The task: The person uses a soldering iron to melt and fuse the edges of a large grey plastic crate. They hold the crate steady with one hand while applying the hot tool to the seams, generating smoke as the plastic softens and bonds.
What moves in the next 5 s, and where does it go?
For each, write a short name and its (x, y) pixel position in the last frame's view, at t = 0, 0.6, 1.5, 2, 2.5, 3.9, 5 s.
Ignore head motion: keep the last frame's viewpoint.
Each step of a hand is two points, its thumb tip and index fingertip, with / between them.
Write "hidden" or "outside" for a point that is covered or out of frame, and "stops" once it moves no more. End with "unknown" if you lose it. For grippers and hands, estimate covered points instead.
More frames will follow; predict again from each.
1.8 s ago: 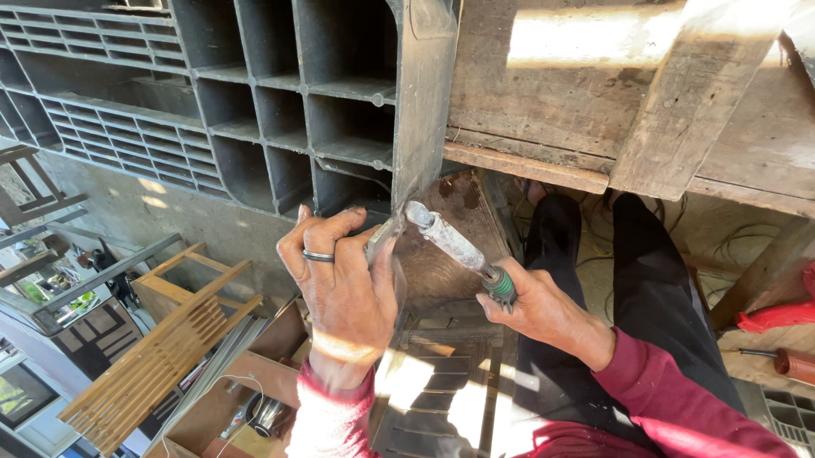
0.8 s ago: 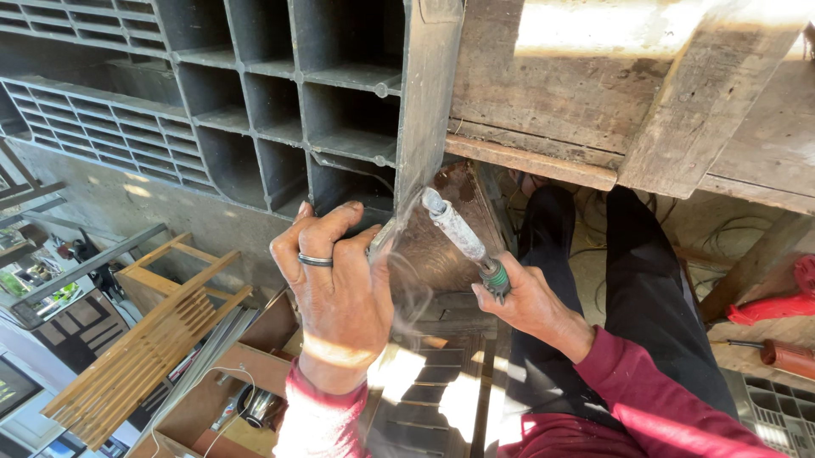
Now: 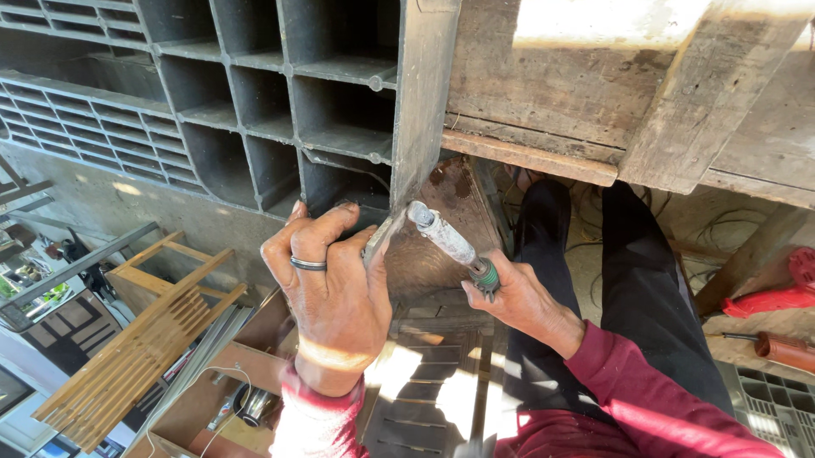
green-handled soldering iron: (470, 260) (473, 252) (478, 261) (518, 256) (669, 253) (634, 282) (694, 353)
left hand: (384, 245)/(373, 232) (382, 243)/(373, 233) (379, 249)/(369, 234) (363, 254)/(361, 241) (463, 335)/(383, 319) (438, 249)/(437, 229) (417, 258)/(427, 238)
right hand: (467, 289)/(482, 274) (471, 281)/(488, 266) (476, 296)/(488, 275) (526, 299)/(539, 248) (639, 323)/(648, 284) (566, 347)/(595, 294) (620, 402)/(693, 381)

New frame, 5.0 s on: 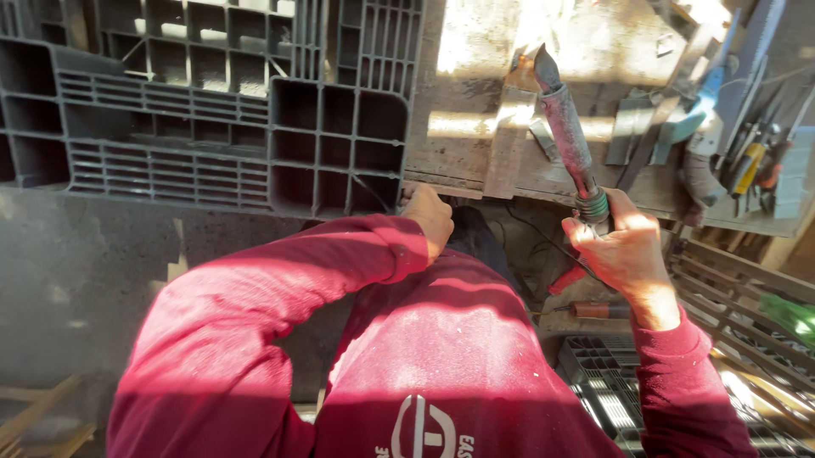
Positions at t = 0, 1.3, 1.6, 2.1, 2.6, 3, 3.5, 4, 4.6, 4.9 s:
green-handled soldering iron: (583, 181) (642, 64) (557, 113) (514, 228) (506, 230) (473, 214) (522, 179) (481, 155) (500, 123) (497, 107)
left hand: (426, 236)/(427, 228) (527, 89)/(505, 69) (435, 247)/(425, 240) (340, 299)/(334, 281) (361, 289)/(334, 274) (414, 278)/(352, 270) (401, 277)/(352, 268) (361, 281)/(317, 278) (496, 275)/(492, 265) (486, 263)/(484, 257)
right hand: (569, 223)/(588, 198) (633, 117)/(624, 105) (570, 170)/(568, 140) (561, 246)/(520, 223) (536, 230)/(536, 224) (503, 216)/(518, 209) (571, 185)/(525, 167) (498, 207)/(479, 187) (510, 112)/(495, 125) (506, 121)/(495, 125)

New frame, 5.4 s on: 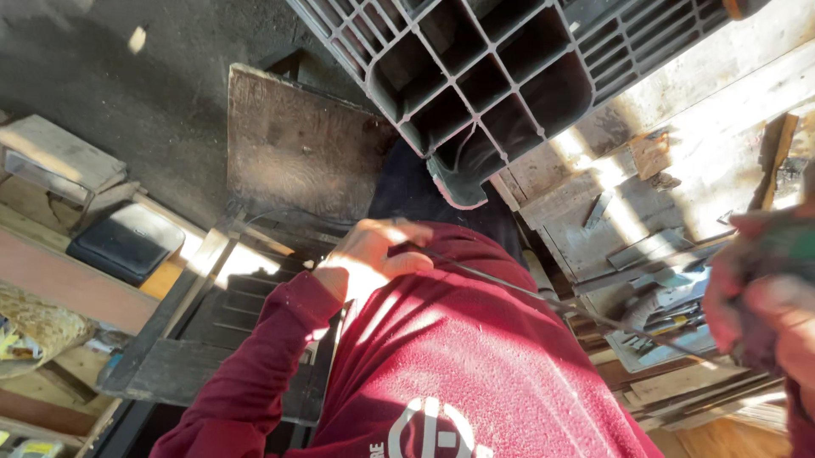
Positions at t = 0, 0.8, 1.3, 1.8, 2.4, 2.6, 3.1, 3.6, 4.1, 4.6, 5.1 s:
green-handled soldering iron: (783, 242) (526, 233) (540, 228) (534, 225) (510, 217) (511, 216) (520, 222) (511, 226) (516, 230) (519, 232) (520, 243)
left hand: (431, 265)/(430, 235) (381, 98)/(316, 84) (399, 99)/(332, 85) (407, 101)/(345, 84) (386, 106)/(316, 99) (377, 107)/(304, 103) (381, 108)/(309, 102) (379, 109)/(324, 96) (382, 108)/(322, 96) (383, 110)/(330, 95) (385, 107)/(336, 94)
right hand: (751, 284)/(732, 238) (562, 247)/(583, 265) (568, 236)/(571, 237) (559, 235)/(570, 241) (543, 228)/(544, 246) (544, 227)/(576, 248) (544, 239)/(562, 257) (539, 241)/(560, 262) (540, 248)/(563, 263) (542, 257)/(549, 256) (543, 272)/(545, 263)

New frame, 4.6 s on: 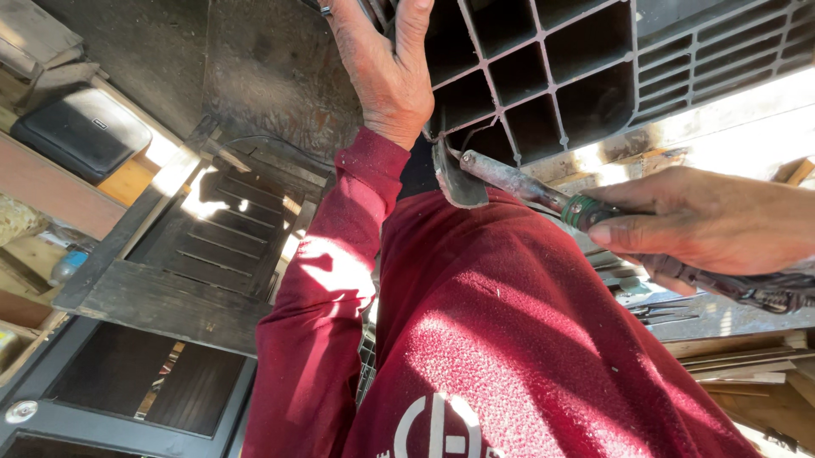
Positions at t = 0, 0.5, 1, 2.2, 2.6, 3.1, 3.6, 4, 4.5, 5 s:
green-handled soldering iron: (555, 201) (550, 213) (544, 201) (549, 203) (538, 208) (542, 202) (541, 199) (545, 197) (565, 198) (562, 191)
right hand: (579, 237)/(579, 233) (575, 254)/(569, 238) (569, 241)/(568, 236) (579, 237)/(579, 231) (562, 246)/(566, 249) (572, 256)/(575, 238) (574, 255)/(568, 227) (583, 254)/(580, 233) (603, 239)/(587, 214) (590, 236)/(588, 202)

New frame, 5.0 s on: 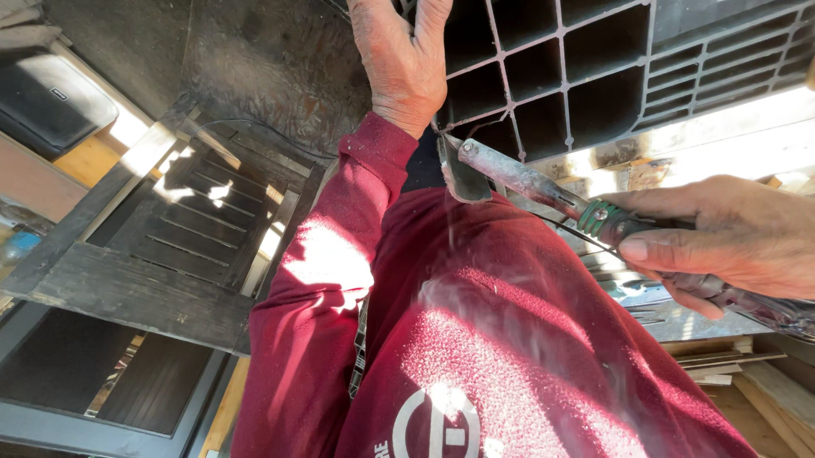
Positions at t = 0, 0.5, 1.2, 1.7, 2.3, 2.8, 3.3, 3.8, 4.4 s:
green-handled soldering iron: (572, 206) (582, 239) (550, 218) (554, 208) (552, 210) (571, 213) (562, 220) (595, 202) (603, 216)
right hand: (604, 252)/(595, 216) (612, 298)/(609, 231) (576, 276)/(582, 209) (580, 279)/(573, 215) (582, 270)/(584, 200) (606, 291)/(612, 221) (618, 250)/(601, 245) (679, 210)/(622, 224) (665, 272)/(637, 207)

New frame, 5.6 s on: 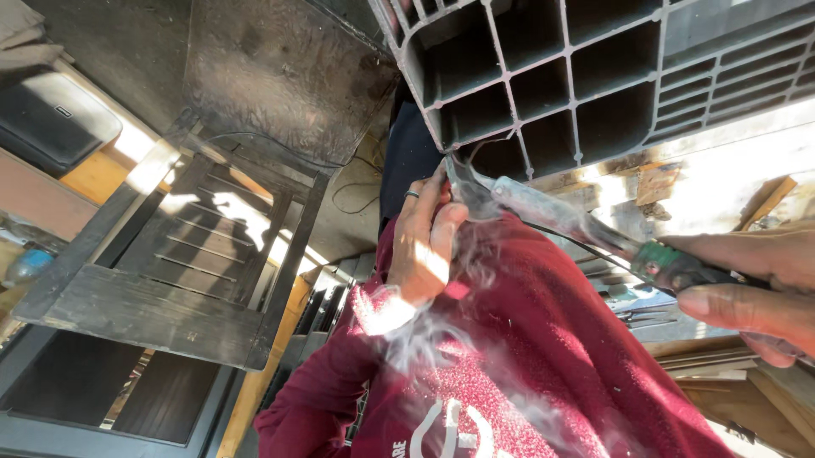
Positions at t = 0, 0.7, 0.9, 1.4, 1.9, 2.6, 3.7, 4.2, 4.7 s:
green-handled soldering iron: (624, 248) (552, 220) (550, 222) (552, 230) (584, 221) (577, 257) (601, 196) (442, 207) (369, 111)
left hand: (460, 207)/(445, 165) (453, 203)/(442, 164) (450, 204)/(441, 164) (450, 200)/(443, 160) (442, 181)/(448, 147) (376, 153)/(373, 121) (524, 250)/(506, 196) (394, 336)/(481, 337) (429, 311)/(468, 350)
right hand: (660, 295)/(649, 257) (574, 254)/(592, 253) (570, 266)/(576, 263) (576, 264)/(586, 277) (647, 268)/(626, 265) (533, 307)/(541, 254) (533, 205)/(571, 169) (400, 194)/(428, 189) (348, 118)/(372, 121)

